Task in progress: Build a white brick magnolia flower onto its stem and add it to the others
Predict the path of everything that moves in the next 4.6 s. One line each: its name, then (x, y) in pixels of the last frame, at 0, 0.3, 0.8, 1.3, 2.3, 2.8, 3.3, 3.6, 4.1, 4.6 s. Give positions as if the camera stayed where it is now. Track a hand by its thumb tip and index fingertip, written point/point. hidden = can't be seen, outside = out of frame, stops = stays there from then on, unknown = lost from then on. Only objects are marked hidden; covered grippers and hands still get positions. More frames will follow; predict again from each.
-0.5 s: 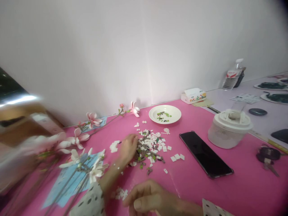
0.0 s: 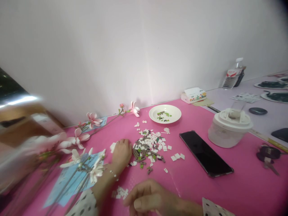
left hand: (132, 144)/(130, 144) (137, 148)/(137, 144) (132, 146)/(135, 144) (125, 147)/(123, 145) (127, 159)/(127, 151) (146, 161)/(136, 149) (125, 142)/(132, 140) (126, 153)/(130, 153) (123, 171)/(128, 173) (128, 171)/(132, 171)
right hand: (135, 211)/(125, 209) (133, 209)/(124, 208) (133, 207)/(124, 206) (133, 207)/(125, 206) (133, 209)/(123, 210) (132, 207)/(124, 209) (133, 206)/(125, 207) (131, 211)/(127, 208) (133, 202)/(128, 204) (142, 173)/(139, 175)

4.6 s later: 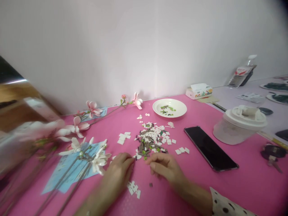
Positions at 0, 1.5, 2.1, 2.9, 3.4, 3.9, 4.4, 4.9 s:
small cluster of white bricks: (134, 188) (134, 188) (125, 182) (130, 185) stops
left hand: (132, 162)/(135, 162) (121, 158)/(127, 165) (120, 156)/(126, 164) (125, 159)/(131, 164) (116, 164)/(124, 167) (114, 163)/(123, 164) (118, 162)/(127, 164) (123, 169)/(132, 172)
right hand: (149, 165)/(145, 167) (142, 190)/(145, 199) (139, 195)/(128, 197) (143, 173)/(134, 158) (142, 179)/(130, 184) (143, 177)/(132, 183) (144, 177)/(135, 184) (144, 182)/(136, 191)

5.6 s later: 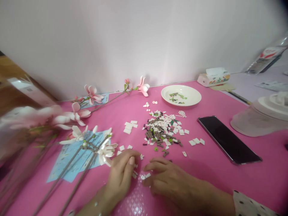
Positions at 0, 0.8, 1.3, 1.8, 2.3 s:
small cluster of white bricks: (146, 176) (152, 162) (151, 162) (155, 161) (155, 161)
left hand: (132, 156)/(140, 158) (139, 157)/(145, 158) (122, 162)/(131, 153) (118, 167)/(122, 153) (108, 184)/(116, 160)
right hand: (155, 187)/(151, 196) (162, 164)/(158, 178) (158, 169)/(151, 176) (148, 205)/(144, 195) (132, 213)/(127, 196)

